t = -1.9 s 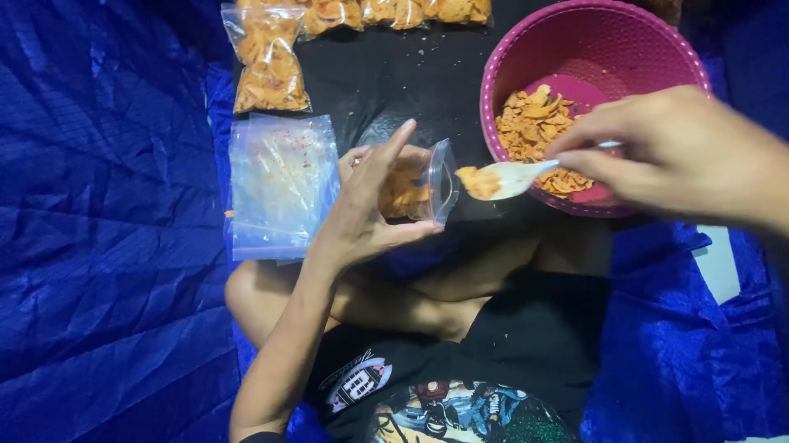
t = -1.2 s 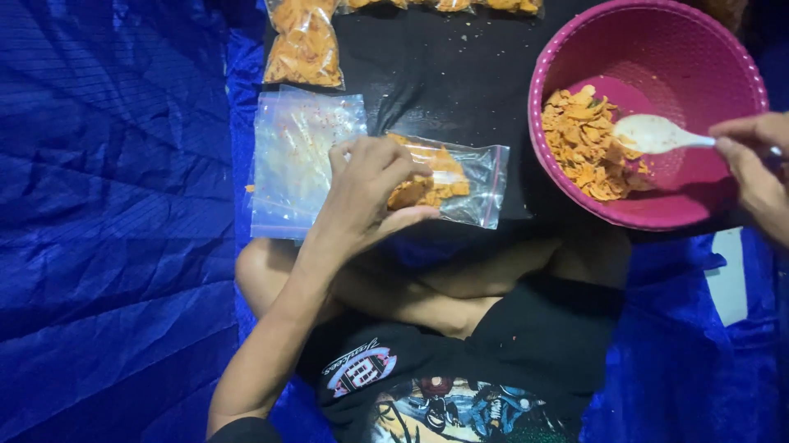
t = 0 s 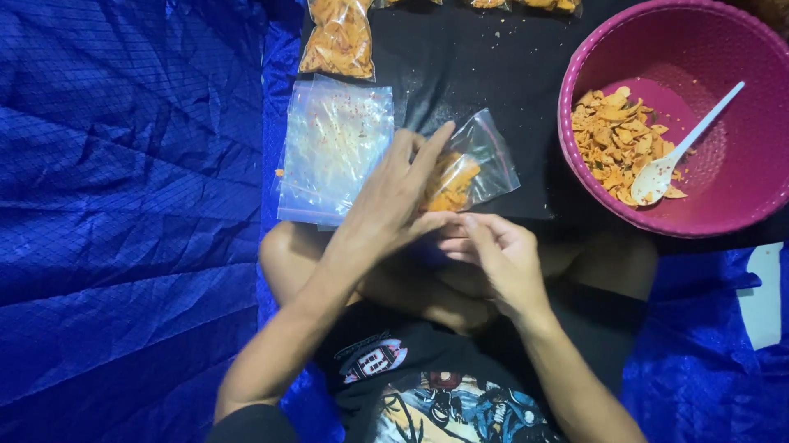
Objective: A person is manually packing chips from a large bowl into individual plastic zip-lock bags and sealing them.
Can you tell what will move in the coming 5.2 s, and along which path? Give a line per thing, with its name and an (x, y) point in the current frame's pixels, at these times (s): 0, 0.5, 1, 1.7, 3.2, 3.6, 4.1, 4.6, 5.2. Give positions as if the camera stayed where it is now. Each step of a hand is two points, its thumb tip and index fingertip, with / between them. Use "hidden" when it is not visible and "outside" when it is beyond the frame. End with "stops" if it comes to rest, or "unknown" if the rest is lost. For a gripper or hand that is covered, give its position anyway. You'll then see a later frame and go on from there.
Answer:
clear zip-lock bag partly filled with chips: (461, 172) (462, 179) (450, 122) (463, 138) (468, 148) (464, 140) (467, 147) (430, 167) (440, 161)
left hand: (451, 224)/(451, 124) (454, 213)/(432, 168) (447, 137)/(417, 91) (460, 157)/(451, 125) (482, 175)/(435, 104) (470, 164)/(405, 87) (447, 155)/(428, 121) (384, 141)/(390, 134) (423, 147)/(379, 81)
right hand: (470, 219)/(455, 216) (479, 205)/(476, 202) (450, 162)/(466, 121) (465, 141)/(475, 114) (480, 132)/(501, 113) (476, 135)/(487, 112) (456, 163)/(478, 113) (472, 166)/(485, 141) (486, 165)/(508, 132)

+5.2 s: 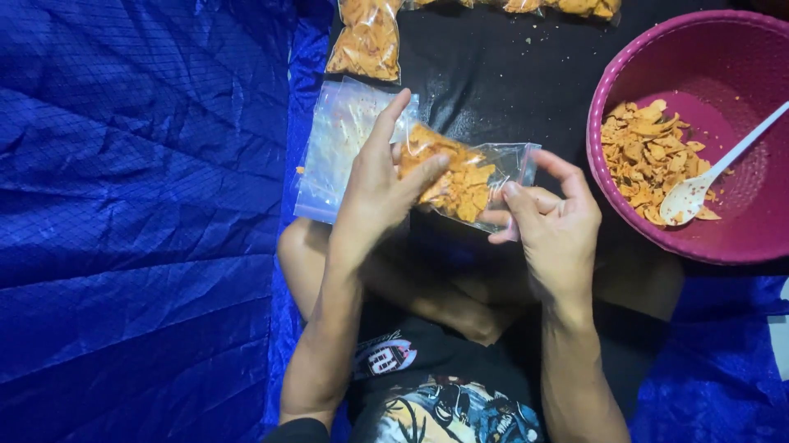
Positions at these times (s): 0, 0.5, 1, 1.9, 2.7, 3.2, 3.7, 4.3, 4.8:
clear zip-lock bag partly filled with chips: (464, 180) (468, 181) (467, 187) (468, 173) (484, 177) (500, 180) (493, 174) stops
white plastic spoon: (718, 169) (718, 169) (718, 169) (718, 169) (718, 169) (718, 169) (741, 180) outside (722, 192)
left hand: (449, 169)/(407, 97) (452, 148)/(430, 82) (476, 187)/(452, 126) (443, 158)/(421, 97) (485, 193)/(473, 129) (496, 179)/(543, 132) (626, 216)/(666, 156) (618, 208)/(666, 144) (622, 208)/(663, 142)
right hand: (512, 188)/(537, 154) (518, 201)/(533, 168) (500, 197)/(503, 173) (501, 208)/(508, 191) (506, 201)/(514, 178) (730, 207)/(737, 185) outside/(782, 178) outside (780, 193)/(785, 188)

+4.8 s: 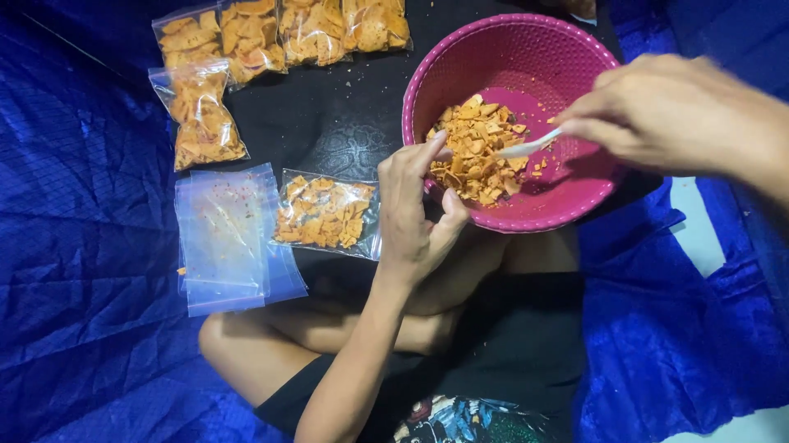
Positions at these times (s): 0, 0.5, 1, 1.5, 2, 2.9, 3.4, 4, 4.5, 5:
white plastic spoon: (546, 139) (543, 106) (542, 130) (555, 133) (463, 181) (406, 215) (515, 186) (579, 84) (528, 90) (515, 86)
left hand: (452, 196)/(441, 136) (450, 193)/(442, 132) (453, 195)/(441, 135) (384, 279)/(372, 163) (381, 252)/(347, 154) (373, 269)/(329, 168) (406, 254)/(368, 184) (475, 212)/(460, 170) (474, 212)/(462, 169) (469, 218)/(448, 146)
right hand: (581, 126)/(588, 117) (559, 97)/(567, 93) (556, 120)/(559, 121) (584, 126)/(575, 124) (491, 173)/(494, 167) (429, 219)/(438, 211) (552, 189)/(544, 179) (617, 80)/(611, 74) (543, 87)/(544, 80) (535, 82)/(526, 90)

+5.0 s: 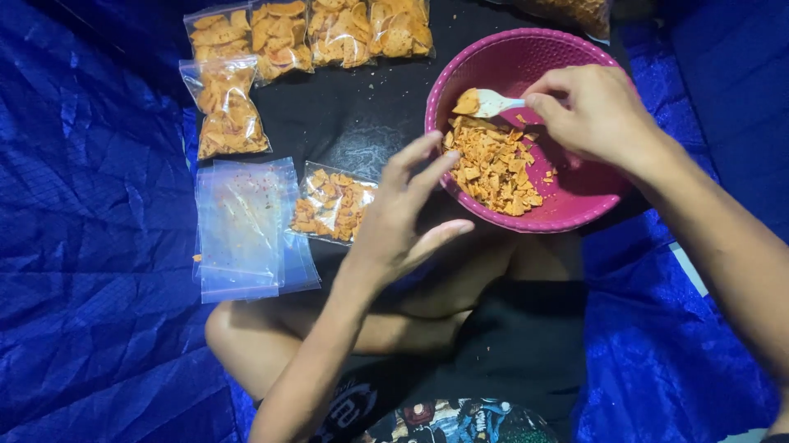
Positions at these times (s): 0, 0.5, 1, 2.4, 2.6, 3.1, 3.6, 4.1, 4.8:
clear zip-lock bag partly filled with chips: (341, 207) (357, 210) (361, 220) (371, 206) (368, 200) (368, 200) (368, 200) (382, 197) (377, 195)
white plastic spoon: (521, 103) (575, 160) (457, 215) (519, 207) (618, 135) (567, 189) (592, 169) (545, 171) (452, 172)
left hand: (474, 224)/(458, 154) (390, 269)/(384, 156) (397, 259)/(362, 161) (409, 262)/(370, 172) (445, 246)/(435, 183) (478, 219)/(473, 213) (440, 260)/(408, 144) (411, 233)/(391, 138) (409, 234)/(373, 138)
right hand: (541, 101)/(532, 107) (600, 159)/(589, 158) (469, 220)/(469, 212) (550, 243)/(532, 211) (651, 143)/(640, 131) (607, 191)/(594, 180) (628, 162)/(615, 161) (582, 167)/(565, 168) (474, 189)/(470, 175)

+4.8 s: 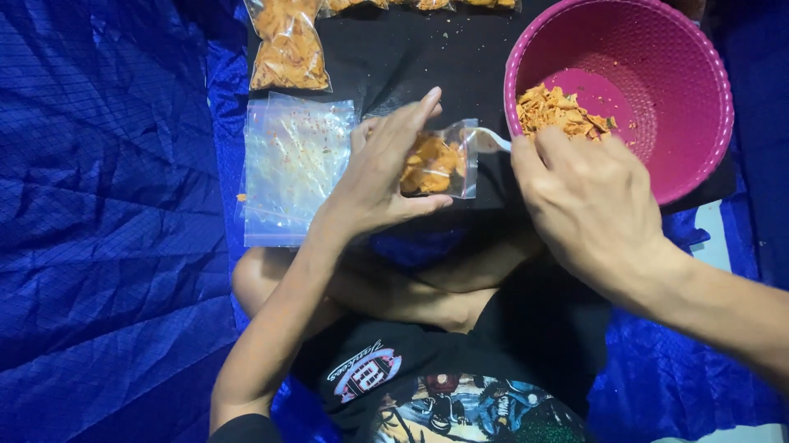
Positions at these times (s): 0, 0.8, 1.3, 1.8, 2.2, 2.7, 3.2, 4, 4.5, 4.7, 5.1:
clear zip-lock bag partly filled with chips: (425, 160) (413, 162) (405, 162) (376, 155) (375, 145) (354, 112) (381, 125) (394, 149) (397, 152) (395, 154) (396, 164)
white plastic spoon: (509, 146) (631, 152) stops
left hand: (450, 206)/(436, 95) (450, 213)/(460, 117) (438, 197)/(400, 100) (360, 117)/(335, 77) (366, 128)/(317, 83) (356, 121)/(332, 94) (369, 143)/(353, 120) (393, 169)/(355, 132) (383, 174)/(375, 157) (374, 171)/(372, 158) (391, 184)/(377, 161)
right hand: (539, 166)/(537, 151) (694, 151)/(697, 126) (437, 179)/(440, 149) (414, 117)/(427, 84) (400, 94)/(403, 62) (368, 110)/(368, 96) (380, 144)/(398, 89) (409, 165)/(425, 111) (405, 171)/(420, 111) (408, 169)/(419, 117) (412, 160)/(417, 121)

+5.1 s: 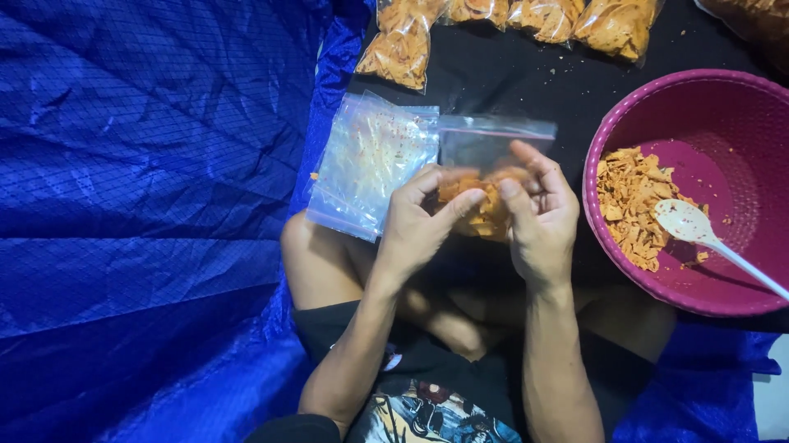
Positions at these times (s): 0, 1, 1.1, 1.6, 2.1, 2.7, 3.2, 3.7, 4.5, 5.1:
clear zip-lock bag partly filled with chips: (488, 181) (477, 184) (477, 183) (479, 184) (482, 187) (486, 190) (537, 213) (523, 192) (530, 191) (557, 187)
left hand: (480, 198)/(472, 172) (450, 136)/(449, 134) (449, 135)/(449, 133) (455, 138)/(458, 139) (464, 151)/(459, 122) (522, 228)/(455, 123) (549, 238)/(566, 139) (543, 233)/(535, 105) (514, 187)/(501, 195) (567, 222)/(579, 147)
right hand: (504, 182)/(520, 147) (525, 140)/(526, 135) (527, 141)/(528, 137) (533, 142)/(533, 139) (534, 151)/(532, 137) (547, 172)/(551, 165) (582, 236)/(578, 207) (549, 208)/(540, 191) (556, 191)/(553, 189) (609, 208)/(590, 150)

